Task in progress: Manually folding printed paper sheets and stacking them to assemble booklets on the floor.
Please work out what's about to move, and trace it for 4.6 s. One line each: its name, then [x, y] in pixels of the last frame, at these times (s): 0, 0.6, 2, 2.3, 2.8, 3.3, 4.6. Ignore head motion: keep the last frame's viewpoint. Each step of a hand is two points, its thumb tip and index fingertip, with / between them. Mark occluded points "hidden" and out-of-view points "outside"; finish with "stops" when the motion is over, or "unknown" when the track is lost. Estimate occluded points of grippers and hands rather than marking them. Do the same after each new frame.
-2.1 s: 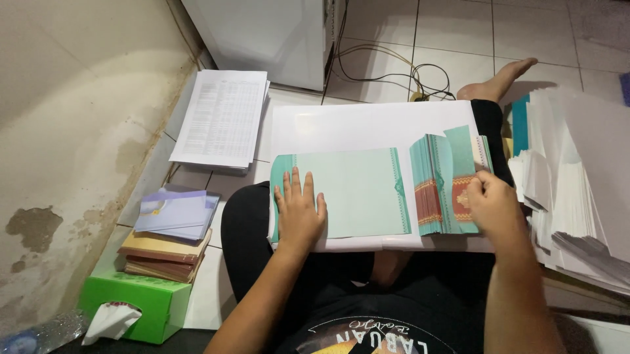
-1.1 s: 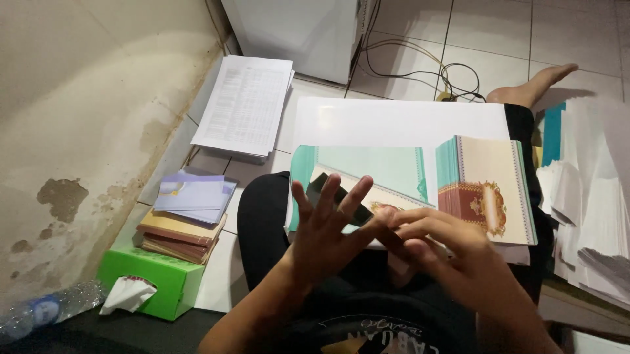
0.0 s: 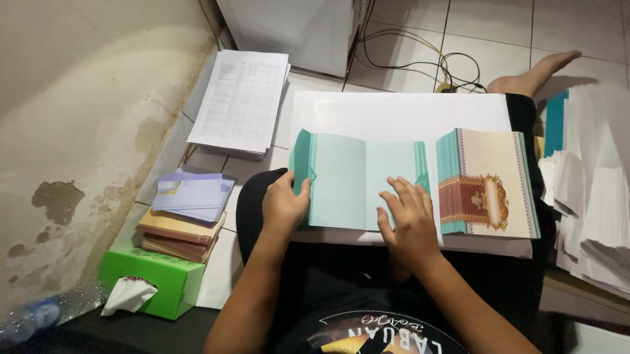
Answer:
left hand: [306, 184]/[301, 187] [307, 188]/[298, 183] [307, 191]/[296, 180] [365, 213]/[364, 186] [338, 191]/[321, 165] [340, 173]/[315, 149] [298, 168]/[291, 150]
right hand: [378, 209]/[381, 195] [375, 206]/[375, 187] [354, 206]/[361, 176] [364, 207]/[360, 177] [353, 189]/[359, 161] [358, 198]/[364, 172] [351, 189]/[355, 164]

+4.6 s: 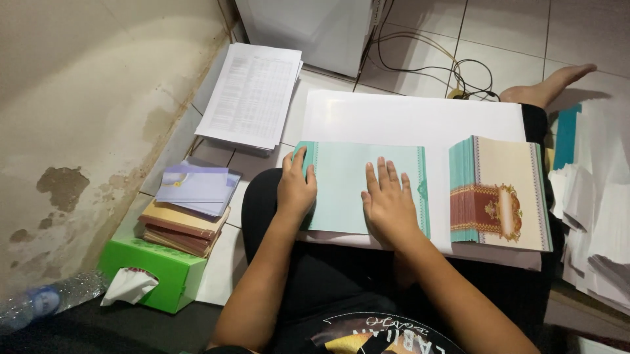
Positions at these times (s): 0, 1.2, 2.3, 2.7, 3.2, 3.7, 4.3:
stack of folded ornate cards: [498, 193] [498, 193] [503, 190] [517, 198] [539, 208] [566, 209] [584, 189]
left hand: [310, 166]/[304, 148] [338, 169]/[316, 144] [477, 180]/[456, 188] [518, 193]/[501, 194] [530, 214]/[491, 204] [543, 223]/[487, 205] [552, 218]/[508, 190]
right hand: [363, 191]/[368, 166] [359, 174]/[360, 149] [568, 217]/[557, 218] [570, 214]/[552, 222] [573, 235]/[570, 221] [590, 249]/[587, 233] [527, 250]/[549, 210]

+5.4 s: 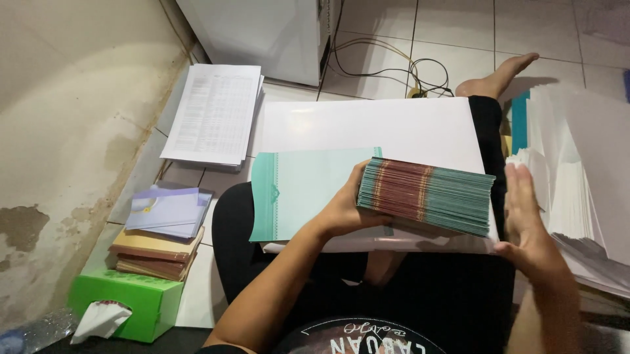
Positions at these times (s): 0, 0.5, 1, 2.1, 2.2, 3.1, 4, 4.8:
stack of folded ornate cards: [426, 197] [412, 187] [483, 181] [459, 181] stops
mint green and cream ornate card: hidden hidden [489, 179] [469, 178] [469, 177] [335, 195] [328, 192] [328, 192]
left hand: [391, 220]/[378, 159] [385, 203]/[384, 161] [351, 179]/[352, 169] [335, 196]/[336, 191] [334, 198]/[335, 191] [297, 192]/[293, 191] [282, 192]/[278, 188] [281, 193]/[277, 190]
right hand: [496, 245]/[522, 164] [433, 214]/[432, 180] [503, 181]/[490, 182] [465, 201]/[506, 188] [465, 202]/[507, 188] [330, 247]/[333, 220] [345, 238]/[348, 198] [335, 232]/[345, 199]

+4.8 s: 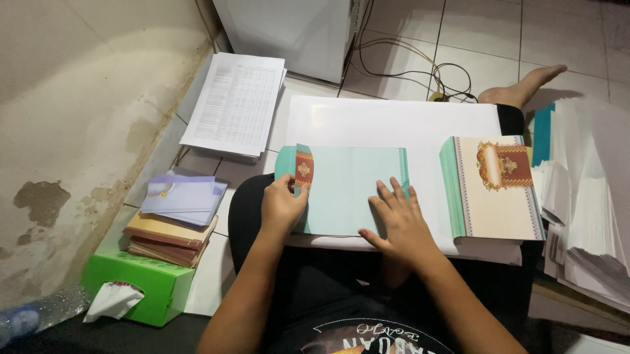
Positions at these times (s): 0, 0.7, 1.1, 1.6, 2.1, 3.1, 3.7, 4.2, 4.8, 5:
stack of unfolded mint green sheets: [342, 192] [342, 192] [342, 192] [342, 192] [342, 192] [342, 192] [345, 191] [370, 183] [358, 187] [359, 188]
mint green and cream ornate card: [351, 191] [351, 192] [346, 192] [346, 192] [346, 192] [346, 192] [346, 190] [370, 183] [359, 186] [360, 187]
left hand: [305, 189]/[301, 185] [314, 195]/[289, 166] [290, 194]/[272, 162] [331, 193]/[310, 165] [333, 177]/[306, 151] [311, 171]/[300, 149] [289, 165]/[283, 159] [296, 172]/[277, 158] [310, 168]/[305, 172] [311, 171]/[302, 162]
right hand: [357, 232]/[369, 199] [347, 209]/[345, 179] [347, 209]/[344, 180] [345, 207]/[343, 178] [347, 185]/[347, 159] [368, 191]/[379, 164] [382, 183]/[408, 159] [438, 181]/[443, 180] [354, 197]/[356, 171] [351, 197]/[355, 170]

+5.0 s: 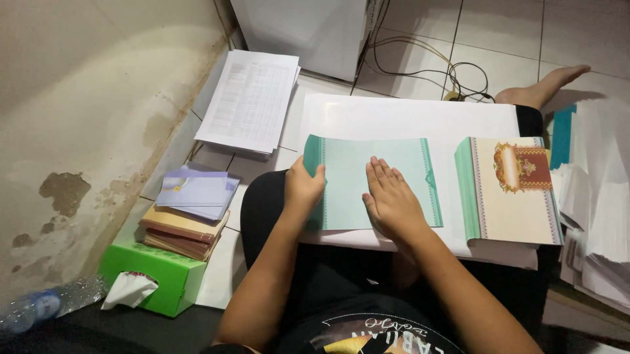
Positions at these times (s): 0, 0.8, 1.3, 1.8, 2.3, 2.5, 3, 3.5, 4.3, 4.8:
left hand: [323, 167]/[314, 158] [353, 181]/[339, 155] [352, 177]/[327, 151] [352, 178]/[326, 151] [354, 176]/[326, 151] [354, 176]/[326, 150] [354, 183]/[332, 156] [358, 194]/[337, 165] stops
right hand: [363, 194]/[367, 167] [360, 169]/[366, 144] [390, 174]/[403, 152] [368, 166]/[369, 142] [367, 191]/[369, 164] [360, 173]/[361, 147] [368, 186]/[370, 160] [367, 179]/[371, 153] [371, 164]/[381, 141] [395, 183]/[417, 162]

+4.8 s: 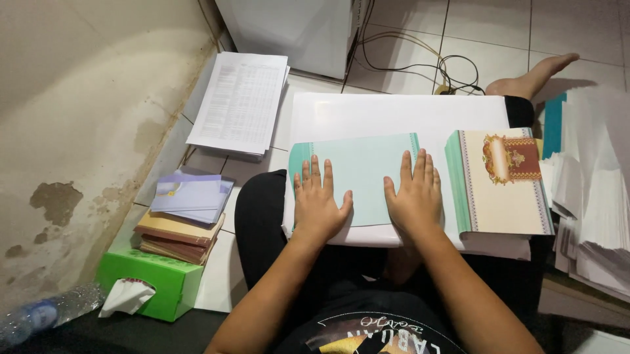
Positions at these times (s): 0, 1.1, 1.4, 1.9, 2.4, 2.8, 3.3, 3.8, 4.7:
mint green and cream ornate card: [505, 181] [505, 181] [505, 181] [505, 181] [503, 181] [501, 181] [385, 171] [376, 180] [366, 171]
left hand: [350, 193]/[328, 163] [346, 191]/[327, 164] [346, 191]/[328, 165] [345, 190]/[328, 165] [345, 190]/[327, 165] [340, 192]/[330, 170] [343, 185]/[360, 170] [362, 192]/[365, 183] [319, 187]/[308, 168]
right hand: [386, 178]/[407, 156] [462, 192]/[479, 184] [465, 190]/[477, 186] [464, 192]/[477, 185] [453, 201]/[480, 174] [478, 192]/[480, 192] [432, 176]/[424, 183] [394, 200]/[397, 178] [418, 180]/[421, 176]

